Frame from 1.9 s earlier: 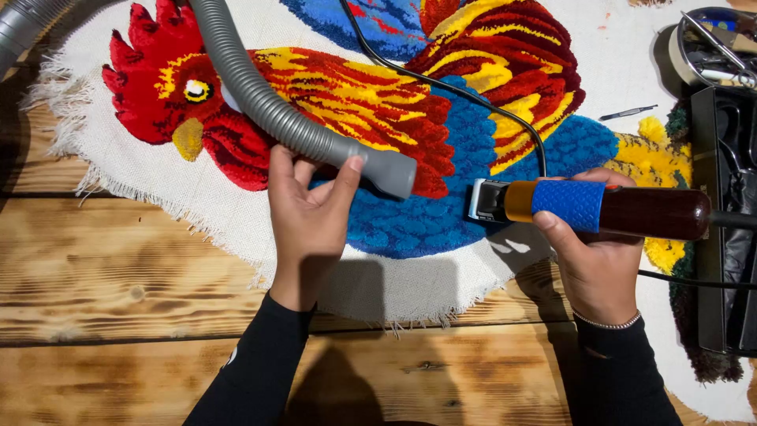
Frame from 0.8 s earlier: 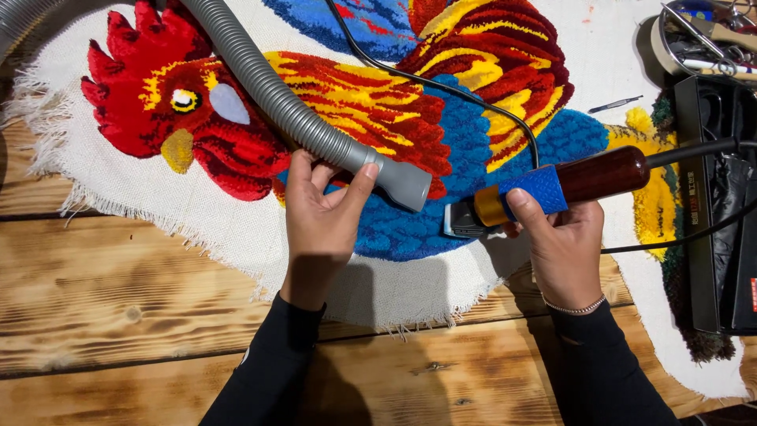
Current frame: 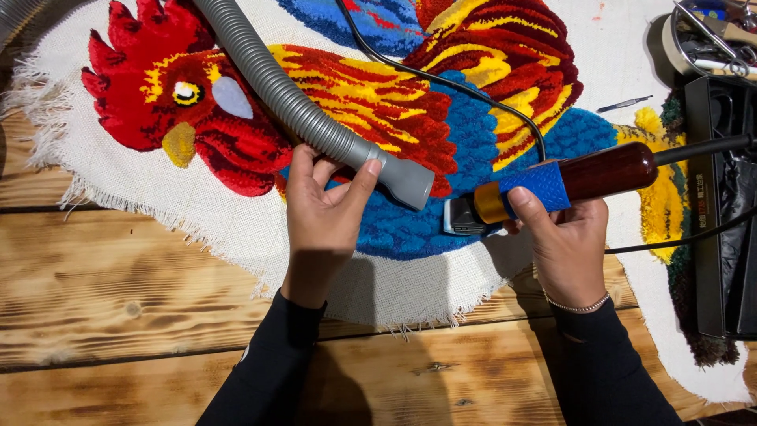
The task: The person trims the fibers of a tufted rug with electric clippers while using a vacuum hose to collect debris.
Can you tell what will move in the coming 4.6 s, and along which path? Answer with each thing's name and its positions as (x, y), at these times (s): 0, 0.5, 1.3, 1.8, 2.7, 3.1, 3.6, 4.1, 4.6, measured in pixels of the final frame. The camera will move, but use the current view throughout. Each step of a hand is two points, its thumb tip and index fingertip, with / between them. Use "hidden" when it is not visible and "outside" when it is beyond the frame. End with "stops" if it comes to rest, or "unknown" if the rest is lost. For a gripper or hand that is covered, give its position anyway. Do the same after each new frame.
electric clippers with blue grip tape: (555, 187) (547, 176) (538, 159) (539, 155) (534, 149) (528, 151) (519, 157) (518, 154) (582, 149)
right hand: (516, 191)/(524, 191) (510, 184)/(518, 174) (504, 175)/(516, 157) (502, 170)/(513, 153) (495, 170)/(510, 153) (485, 175)/(500, 155) (479, 180)/(489, 165) (480, 174)/(492, 158) (555, 160)/(565, 156)

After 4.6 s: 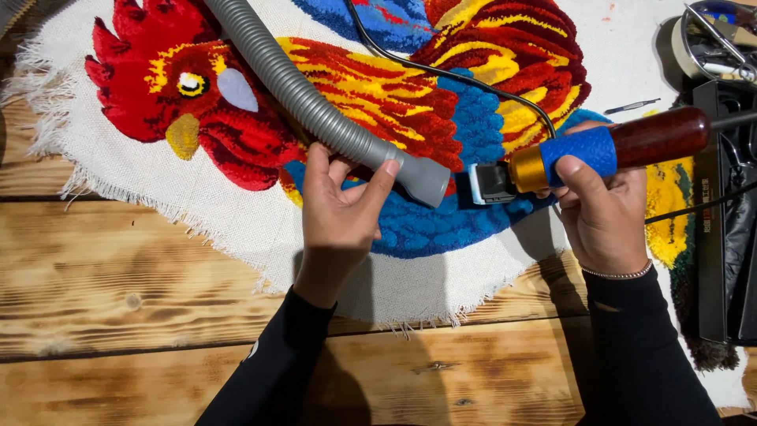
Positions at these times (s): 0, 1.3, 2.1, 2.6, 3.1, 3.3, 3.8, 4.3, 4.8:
gray ribbed vacuum hose: (303, 103) (294, 106) (297, 103) (293, 101) (287, 99) (286, 99) (285, 100) (285, 101) (292, 107)
electric clippers with blue grip tape: (593, 153) (577, 195) (552, 193) (552, 194) (544, 184) (549, 180) (541, 176) (549, 176) (563, 180)
left hand: (393, 166)/(360, 140) (390, 162)/(353, 139) (380, 160)/(350, 137) (374, 157)/(347, 133) (365, 155)/(339, 131) (365, 155)/(338, 133) (363, 155)/(337, 132) (363, 155)/(335, 133) (377, 164)/(347, 140)
right hand: (566, 163)/(575, 160) (536, 206)/(574, 172) (516, 210)/(550, 166) (516, 214)/(552, 167) (511, 206)/(542, 159) (516, 202)/(546, 153) (511, 202)/(537, 148) (517, 199)/(545, 150) (533, 202)/(561, 154)

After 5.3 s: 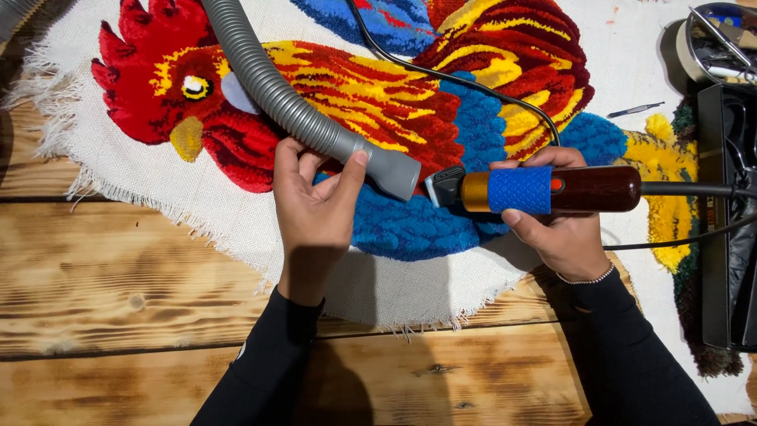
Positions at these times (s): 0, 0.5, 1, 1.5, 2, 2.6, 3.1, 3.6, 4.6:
electric clippers with blue grip tape: (536, 191) (534, 193) (540, 194) (546, 204) (529, 214) (527, 219) (518, 221) stops
right hand: (502, 213)/(532, 165) (500, 214)/(534, 168) (501, 212)/(541, 167) (502, 215)/(553, 180) (483, 226)/(536, 183) (480, 226)/(533, 190) (468, 230)/(524, 194) (468, 225)/(525, 191) (469, 222)/(525, 189)

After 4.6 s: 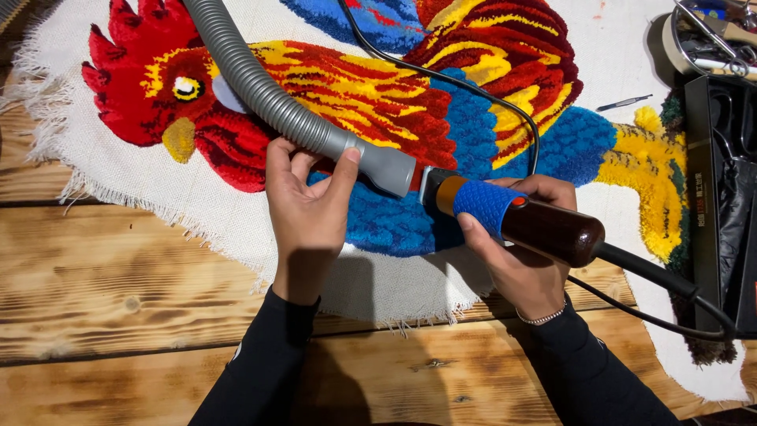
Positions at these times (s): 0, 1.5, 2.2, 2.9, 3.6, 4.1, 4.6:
gray ribbed vacuum hose: (272, 104) (299, 115) (291, 121) (297, 115) (298, 114) stops
electric clippers with blue grip tape: (510, 213) (599, 182) (589, 167) (535, 141) (518, 134) (515, 133) (516, 142)
left hand: (350, 153)/(321, 136) (395, 177)/(358, 136) (388, 181)/(367, 149) (388, 179)/(369, 142) (388, 177)/(368, 149) (384, 173)/(367, 149) (383, 171)/(363, 149)
right hand: (461, 221)/(516, 187) (588, 178)/(577, 172) (551, 177)/(567, 161) (493, 164)/(511, 134) (486, 159)/(497, 128) stops

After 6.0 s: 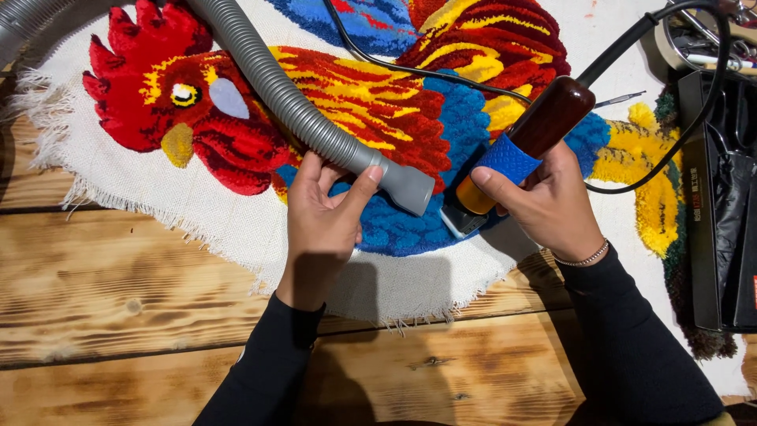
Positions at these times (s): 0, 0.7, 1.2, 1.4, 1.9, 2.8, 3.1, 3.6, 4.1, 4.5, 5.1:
gray ribbed vacuum hose: (289, 109) (296, 116) (279, 115) (278, 114) (275, 113) (266, 113) (267, 112) (273, 115) stops
electric clippers with blue grip tape: (520, 151) (565, 148) (555, 166) (546, 171) (538, 174) (531, 182) (536, 186) (550, 200) (540, 213) (538, 219) (534, 224)
left hand: (376, 170)/(358, 148) (391, 179)/(366, 140) (365, 169)/(344, 136) (364, 167)/(343, 134) (359, 166)/(339, 132) (351, 161)/(329, 134) (351, 162)/(331, 136) (358, 162)/(334, 132) stops
right hand: (480, 173)/(500, 141) (530, 155)/(548, 140) (524, 183)/(550, 144) (515, 190)/(540, 148) (507, 196)/(530, 153) (495, 203)/(525, 159) (500, 203)/(532, 162) (504, 206)/(554, 183) (491, 216)/(545, 197) (488, 220)/(546, 200) (485, 226)/(544, 203)

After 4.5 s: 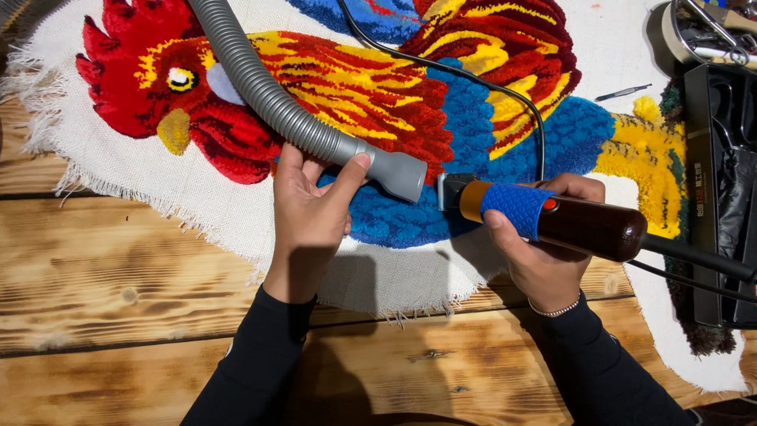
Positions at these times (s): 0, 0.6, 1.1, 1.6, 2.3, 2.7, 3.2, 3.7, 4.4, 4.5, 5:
gray ribbed vacuum hose: (278, 110) (275, 111) (266, 108) (300, 116) (285, 110) (283, 110) (283, 110) (298, 115) (290, 108) stops
electric clippers with blue grip tape: (539, 215) (535, 220) (525, 220) (590, 200) (537, 209) (530, 202) (531, 199) (573, 217) (506, 284) (506, 283) (498, 284)
left hand: (363, 157)/(340, 129) (361, 158)/(336, 132) (352, 153)/(328, 126) (394, 178)/(371, 143) (366, 164)/(344, 132) (364, 163)/(342, 129) (361, 162)/(340, 128) (381, 172)/(358, 139) (373, 164)/(349, 130) stops
right hand: (489, 216)/(547, 196) (486, 222)/(545, 200) (476, 221)/(534, 199) (567, 201)/(588, 179) (499, 221)/(521, 194) (491, 216)/(510, 194) (493, 215)/(515, 182) (525, 224)/(568, 195) (460, 272)/(524, 257) (459, 271)/(520, 256) (451, 273)/(512, 257)

